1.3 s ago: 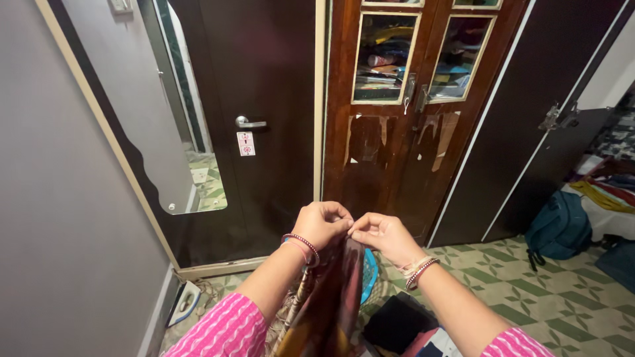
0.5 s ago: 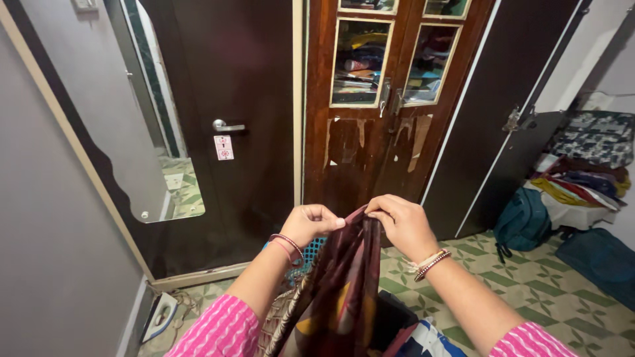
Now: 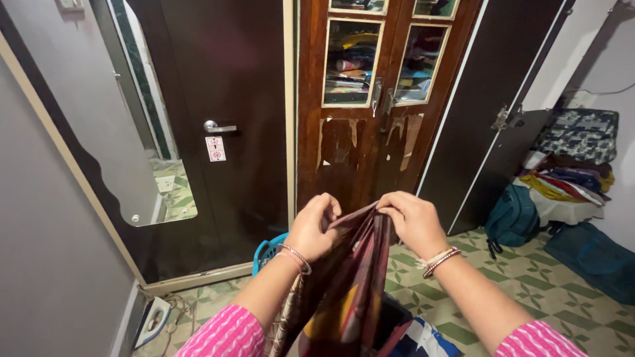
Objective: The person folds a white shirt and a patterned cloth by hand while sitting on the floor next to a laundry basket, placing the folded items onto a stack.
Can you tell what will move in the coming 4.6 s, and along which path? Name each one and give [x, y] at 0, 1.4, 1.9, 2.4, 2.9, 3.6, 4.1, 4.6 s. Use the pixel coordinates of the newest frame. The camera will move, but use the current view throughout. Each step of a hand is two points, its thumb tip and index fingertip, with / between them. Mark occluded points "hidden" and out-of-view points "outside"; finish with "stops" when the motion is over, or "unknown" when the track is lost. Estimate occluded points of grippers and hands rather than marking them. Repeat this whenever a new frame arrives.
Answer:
maroon and cream triangle-patterned cloth: [337, 290] [353, 301] [353, 299] [351, 289] [356, 273] [362, 274] [361, 281] [318, 172]
left hand: [341, 230]/[334, 217] [372, 249]/[359, 252] [354, 239]/[356, 248] [307, 275]/[293, 270] [240, 242]/[230, 250] [234, 235]/[236, 234] [224, 259]/[231, 249] [172, 2]/outside
right hand: [382, 209]/[383, 203] [386, 227]/[384, 226] [386, 225]/[387, 221] [441, 206]/[440, 202] [486, 183]/[487, 180] [516, 194]/[518, 193] [498, 198]/[500, 196] [496, 166]/[498, 165]

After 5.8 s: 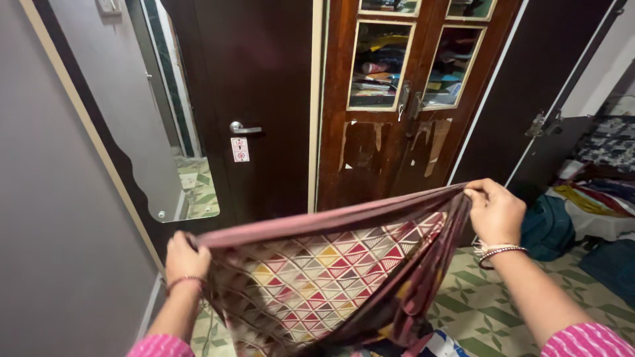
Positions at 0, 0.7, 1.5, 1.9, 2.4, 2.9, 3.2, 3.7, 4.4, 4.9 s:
maroon and cream triangle-patterned cloth: [327, 278] [346, 293] [386, 288] [380, 286] [364, 279] [375, 277] [377, 275] [375, 272] [390, 266] [362, 269]
left hand: [199, 246]/[190, 241] [250, 315]/[243, 309] [382, 255]/[377, 243] [373, 254]/[369, 249] [314, 241]/[318, 232] [356, 307]/[361, 293] [362, 298]/[359, 279] [369, 293]/[364, 289] [339, 299]/[329, 303] [271, 268]/[263, 274]
right hand: [470, 189]/[472, 186] [431, 194]/[432, 191] [428, 199]/[425, 195] [427, 204]/[426, 199] [420, 206]/[420, 201] [417, 200]/[415, 197] [416, 200]/[414, 198] [418, 200]/[415, 197] [461, 189]/[463, 186] [463, 176]/[462, 173]

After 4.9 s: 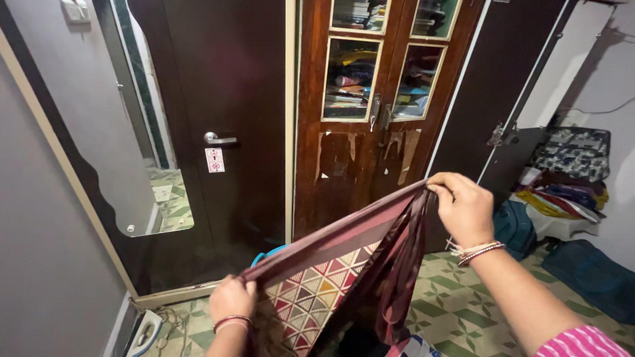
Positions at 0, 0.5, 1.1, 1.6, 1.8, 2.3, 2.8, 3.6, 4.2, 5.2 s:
maroon and cream triangle-patterned cloth: [342, 278] [332, 272] [313, 272] [319, 278] [326, 283] [332, 292] [329, 292] [318, 318] [315, 308] [342, 287]
left hand: [250, 282]/[242, 288] [205, 238]/[198, 237] [163, 213]/[160, 207] [168, 207]/[167, 205] [179, 216]/[179, 214] [176, 228]/[186, 219] [179, 228]/[179, 219] [285, 238]/[286, 239] [343, 240]/[339, 235] [319, 227]/[324, 224]
right hand: [434, 184]/[433, 182] [459, 181]/[458, 178] [483, 197]/[482, 194] [497, 210]/[500, 211] [504, 217]/[508, 217] [500, 229]/[503, 231] [488, 232]/[491, 233] [383, 229]/[380, 224] [347, 249]/[346, 244] [399, 225]/[392, 216]

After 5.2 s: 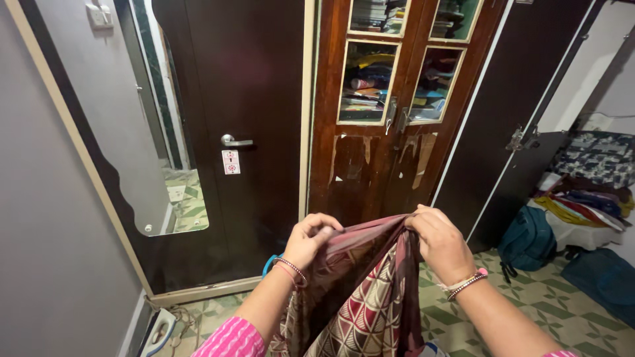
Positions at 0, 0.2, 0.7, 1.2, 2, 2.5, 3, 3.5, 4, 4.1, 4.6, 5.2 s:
maroon and cream triangle-patterned cloth: [357, 293] [361, 292] [362, 290] [376, 297] [381, 301] [377, 301] [373, 293] [353, 276] [348, 280] [355, 287] [353, 286] [352, 291]
left hand: [334, 230]/[339, 227] [341, 258]/[334, 241] [338, 232]/[336, 226] [379, 250]/[372, 244] [392, 251]/[386, 248] [388, 257]/[367, 267] [297, 249]/[287, 252] [244, 201]/[242, 201] [257, 216]/[258, 212] [269, 233]/[261, 240] [267, 226]/[249, 232] [270, 242]/[255, 241]
right hand: [417, 230]/[410, 221] [415, 226]/[411, 218] [418, 225]/[413, 219] [412, 229]/[410, 221] [417, 236]/[412, 231] [425, 240]/[421, 233] [486, 232]/[482, 230] [462, 224]/[460, 215] [478, 231]/[474, 225] [486, 231]/[482, 227] [480, 232]/[478, 229] [477, 238]/[474, 234]

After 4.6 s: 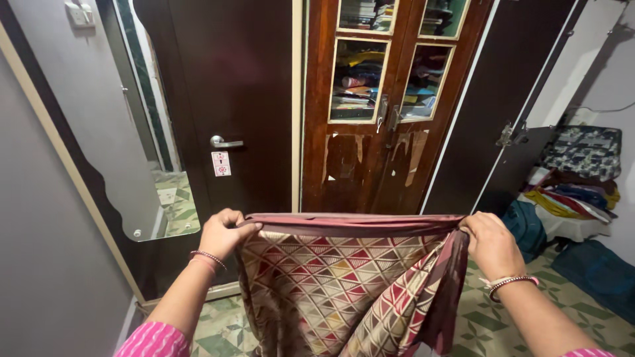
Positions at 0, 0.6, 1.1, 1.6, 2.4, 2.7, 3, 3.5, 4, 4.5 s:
maroon and cream triangle-patterned cloth: [342, 286] [342, 291] [350, 294] [357, 297] [360, 288] [384, 299] [390, 306] [396, 304] [399, 303] [410, 303]
left hand: [256, 228]/[238, 234] [258, 244]/[243, 244] [255, 239]/[232, 248] [261, 273]/[281, 266] [284, 257]/[287, 251] [332, 302]/[324, 291] [362, 306]/[351, 292] [385, 301]/[370, 283] [363, 306]/[363, 296] [372, 323]/[363, 324]
right hand: [467, 229]/[465, 226] [464, 235]/[461, 231] [467, 236]/[467, 233] [453, 219]/[452, 213] [445, 215]/[441, 211] [436, 216]/[436, 210] [439, 217]/[438, 212] [446, 222]/[445, 217] [456, 228]/[453, 222] [466, 228]/[463, 221]

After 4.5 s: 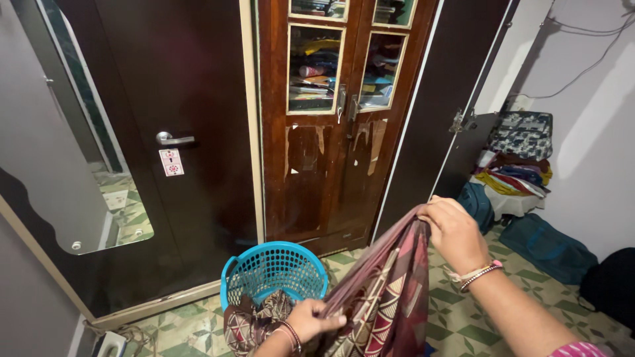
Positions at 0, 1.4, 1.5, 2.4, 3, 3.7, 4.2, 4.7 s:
maroon and cream triangle-patterned cloth: [377, 297] [335, 292] [333, 295] [334, 296] [329, 298] [307, 323] [311, 314] [346, 296]
left hand: [341, 321]/[333, 322] [229, 248]/[231, 250] [229, 254]/[230, 258] [235, 255]/[211, 265] [242, 239]/[235, 240] [336, 252]/[340, 255] [320, 269]/[319, 264] [283, 299]/[281, 298]
right hand: [425, 218]/[423, 211] [448, 227]/[447, 225] [450, 225]/[450, 223] [449, 230]/[448, 229] [427, 237]/[426, 235] [332, 282]/[328, 280] [356, 267]/[341, 256] [422, 227]/[413, 208]

